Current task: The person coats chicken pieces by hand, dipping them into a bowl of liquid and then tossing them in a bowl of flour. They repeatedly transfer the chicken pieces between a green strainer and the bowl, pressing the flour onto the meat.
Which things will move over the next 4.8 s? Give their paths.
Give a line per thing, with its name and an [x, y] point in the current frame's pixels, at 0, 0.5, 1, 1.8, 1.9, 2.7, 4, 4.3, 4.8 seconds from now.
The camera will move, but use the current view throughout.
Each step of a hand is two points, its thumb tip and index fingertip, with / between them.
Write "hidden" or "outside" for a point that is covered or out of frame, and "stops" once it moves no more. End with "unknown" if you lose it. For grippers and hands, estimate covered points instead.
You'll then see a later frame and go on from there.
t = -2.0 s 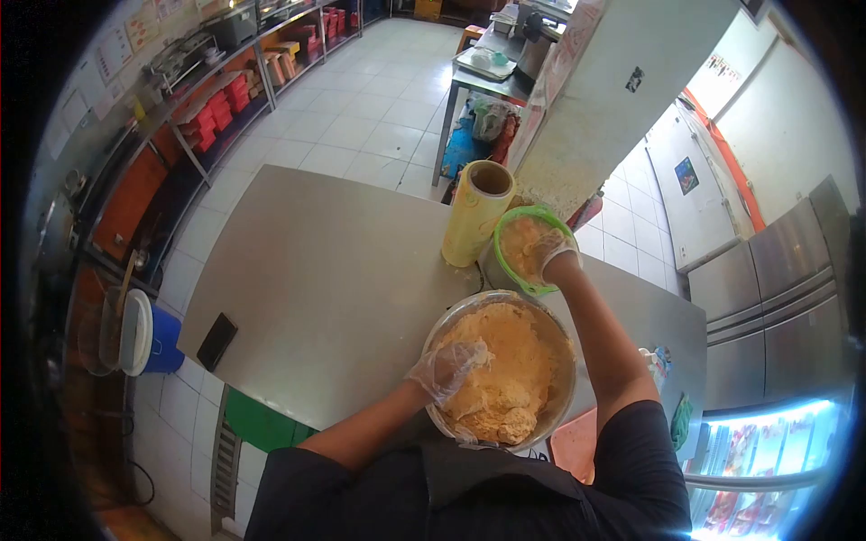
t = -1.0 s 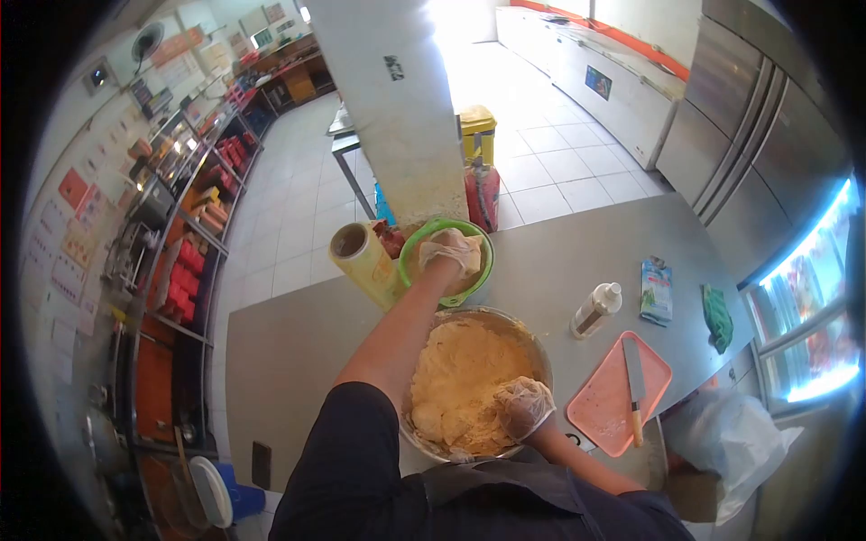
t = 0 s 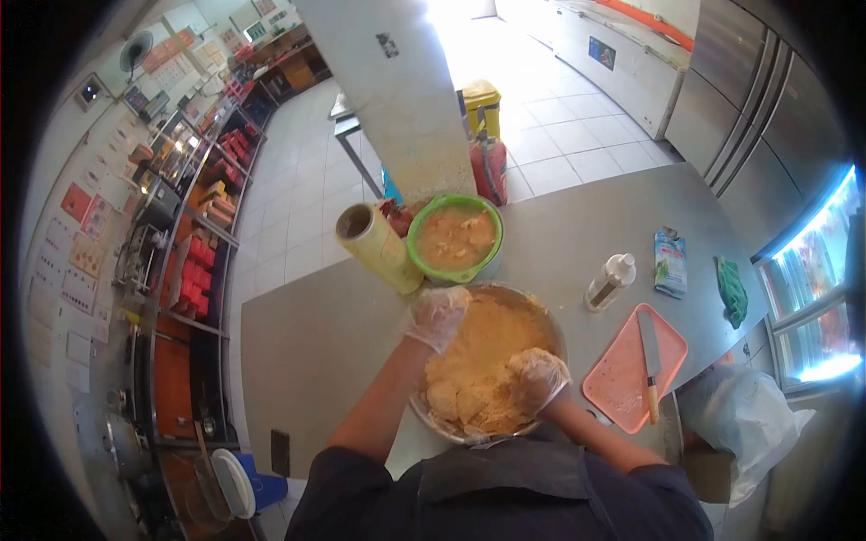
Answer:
green plastic strainer: [455, 238] [455, 238] [455, 238] [455, 238] [455, 238] [455, 238] [454, 230] [463, 231] [469, 224]
floured chicken piece: hidden hidden [479, 366] [472, 345] [479, 342] [486, 301] hidden hidden hidden
left hand: [463, 301]/[459, 301] [458, 345]/[457, 346] [463, 382]/[466, 376] [469, 347]/[491, 344] [468, 344]/[491, 339] [473, 366]/[471, 359] [447, 324]/[447, 306] [424, 207]/[411, 195] [421, 199]/[417, 200]
right hand: [513, 381]/[514, 368] [482, 342]/[490, 335] [491, 378]/[494, 368] [464, 375]/[457, 358] [457, 370]/[452, 354] [473, 304]/[478, 300] [482, 244]/[484, 244] [490, 249]/[492, 247] [512, 207]/[504, 214]

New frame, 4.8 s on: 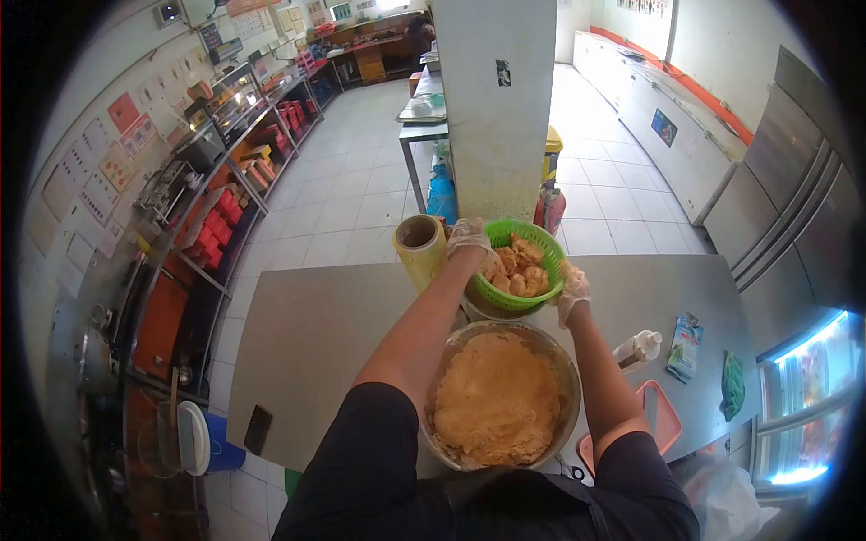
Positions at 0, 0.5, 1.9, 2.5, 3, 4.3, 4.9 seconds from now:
green plastic strainer: [518, 265] [509, 265] [510, 397] [534, 384] [545, 379] [505, 279] [505, 279]
left hand: [481, 228]/[474, 228] [466, 252]/[456, 246] [460, 388]/[465, 390] [488, 404]/[490, 409] [492, 396]/[498, 403] [469, 424]/[468, 420] [478, 417]/[478, 406]
right hand: [564, 261]/[554, 265] [557, 249]/[549, 250] [546, 347]/[538, 354] [536, 315]/[540, 333] [534, 304]/[537, 326] [524, 429]/[537, 420] [507, 427]/[506, 421]

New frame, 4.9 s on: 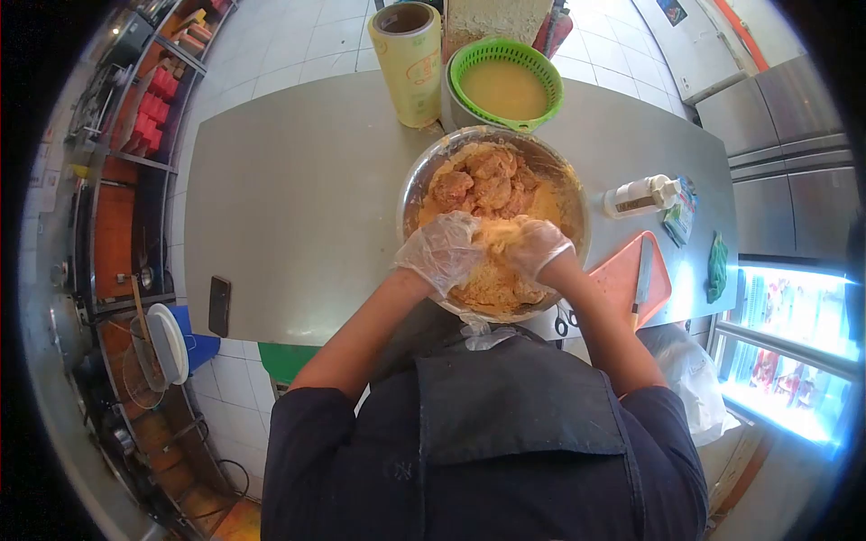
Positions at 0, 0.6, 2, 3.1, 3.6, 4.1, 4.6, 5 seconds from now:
floured chicken piece: hidden [469, 214] [463, 204] [470, 201] [454, 227] [442, 223] [499, 79] hidden
floured chicken piece: hidden hidden [529, 216] [504, 213] [524, 106] [524, 96] hidden hidden
left hand: [478, 246]/[476, 231] [469, 217]/[469, 212] [463, 209]/[468, 199] [483, 208]/[474, 192] [451, 238]/[461, 213] [453, 230]/[452, 207] [502, 84]/[495, 77] [500, 134]/[487, 133]
right hand: [511, 259]/[508, 252] [524, 295]/[531, 275] [531, 213]/[524, 206] [504, 242]/[504, 226] [532, 118]/[531, 103] [532, 110]/[526, 103] [533, 274]/[533, 254] [524, 268]/[535, 255]

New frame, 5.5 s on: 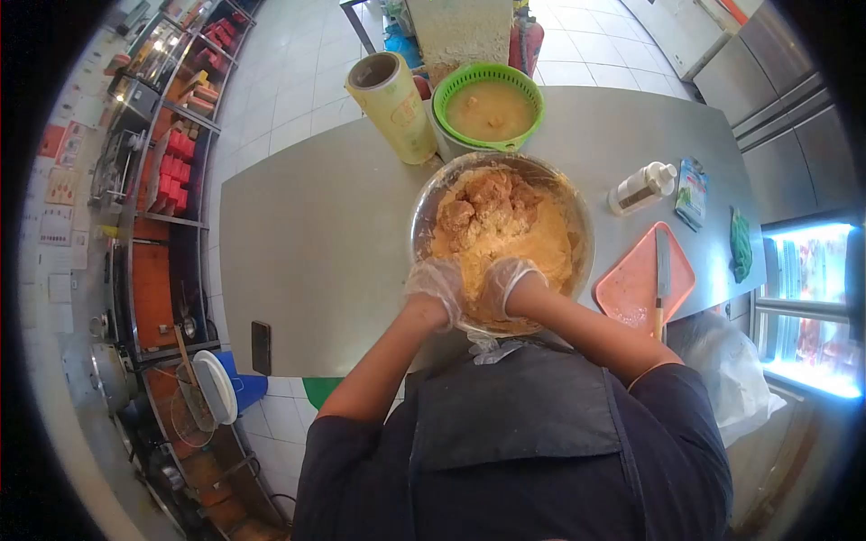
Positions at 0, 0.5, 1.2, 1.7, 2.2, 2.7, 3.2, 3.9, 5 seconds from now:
floured chicken piece: hidden hidden [482, 256] [491, 266] [480, 254] [487, 249] [483, 253] [480, 235] [465, 234]
floured chicken piece: hidden hidden [545, 240] [531, 253] [538, 235] [532, 238] [517, 253] [518, 248] [506, 228]
left hand: [458, 286]/[452, 281] [445, 282]/[441, 278] [494, 268]/[488, 268] [506, 277]/[488, 273] [474, 260]/[473, 251] [493, 263]/[481, 248] [490, 264]/[484, 252] [480, 242]/[482, 230] [478, 243]/[469, 232]
right hand: [490, 297]/[499, 291] [488, 300]/[497, 295] [540, 246]/[535, 239] [533, 271]/[539, 265] [519, 255]/[526, 247] [532, 253]/[538, 242] [515, 265]/[513, 259] [516, 251]/[525, 250] [512, 251]/[492, 235]

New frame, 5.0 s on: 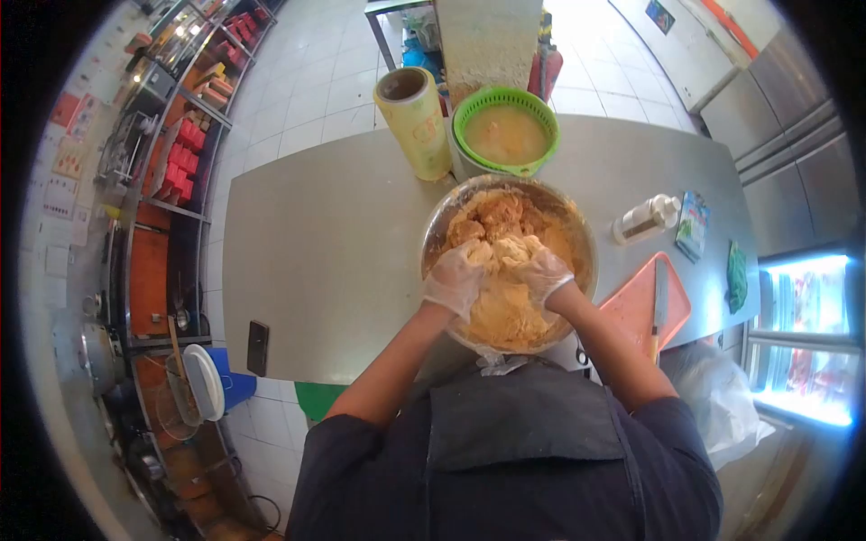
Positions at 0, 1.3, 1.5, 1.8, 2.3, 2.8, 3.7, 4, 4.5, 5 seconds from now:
floured chicken piece: [476, 253] [495, 178] [521, 129] hidden hidden hidden hidden hidden hidden hidden
floured chicken piece: hidden hidden hidden hidden hidden hidden [491, 264] [488, 266] [480, 289] [480, 278]
floured chicken piece: hidden hidden hidden hidden hidden hidden [533, 261] [530, 269] [525, 280] [533, 277]
left hand: [488, 263]/[480, 252] [496, 196]/[498, 180] [526, 128]/[514, 118] [512, 122]/[507, 110] [468, 299]/[468, 298] [501, 273]/[488, 275] [491, 258]/[495, 266] [483, 259]/[493, 255] [483, 300]/[469, 298] [471, 279]/[474, 273]
right hand: [520, 273]/[502, 256] [531, 293]/[537, 281] [538, 299]/[542, 280] [541, 296]/[548, 278] [530, 303]/[545, 300] [505, 315]/[505, 307] [526, 277]/[526, 274] [523, 319]/[536, 316] [525, 291]/[539, 288] [529, 285]/[531, 278]

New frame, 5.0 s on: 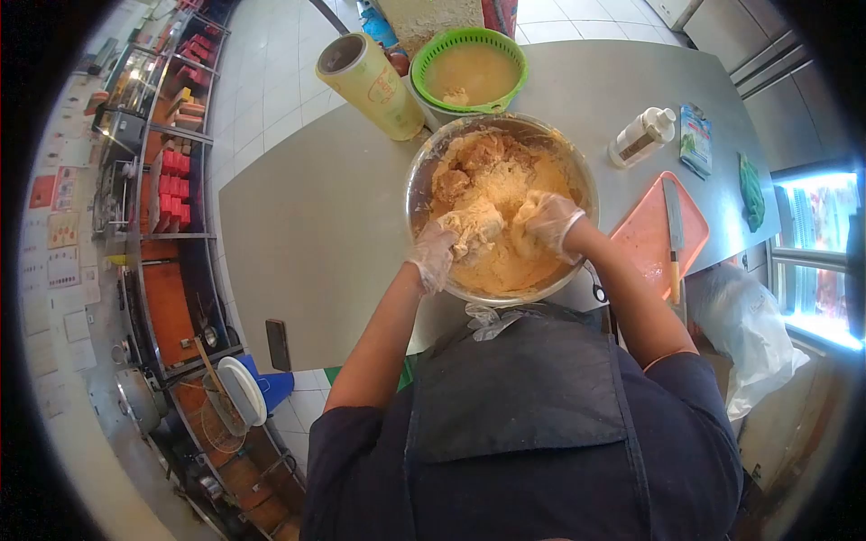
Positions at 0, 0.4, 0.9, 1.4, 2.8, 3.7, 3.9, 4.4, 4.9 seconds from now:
floured chicken piece: [471, 227] [478, 218] [470, 216] [476, 190] [451, 200] [450, 59] hidden hidden hidden
floured chicken piece: [529, 216] [530, 213] [548, 194] [519, 191] [497, 74] hidden hidden hidden hidden
left hand: [461, 230]/[465, 224] [485, 232]/[476, 230] [470, 216]/[472, 202] [478, 199]/[472, 188] [450, 201]/[451, 195] [454, 63]/[437, 60] [451, 65]/[444, 64] [471, 144]/[475, 141] [481, 249]/[483, 247]
right hand: [525, 226]/[527, 217] [540, 219]/[541, 211] [554, 205]/[553, 194] [526, 196]/[520, 186] [496, 83]/[489, 68] [535, 231]/[545, 222] [538, 227]/[548, 222] [540, 230]/[548, 224] [541, 240]/[555, 230]

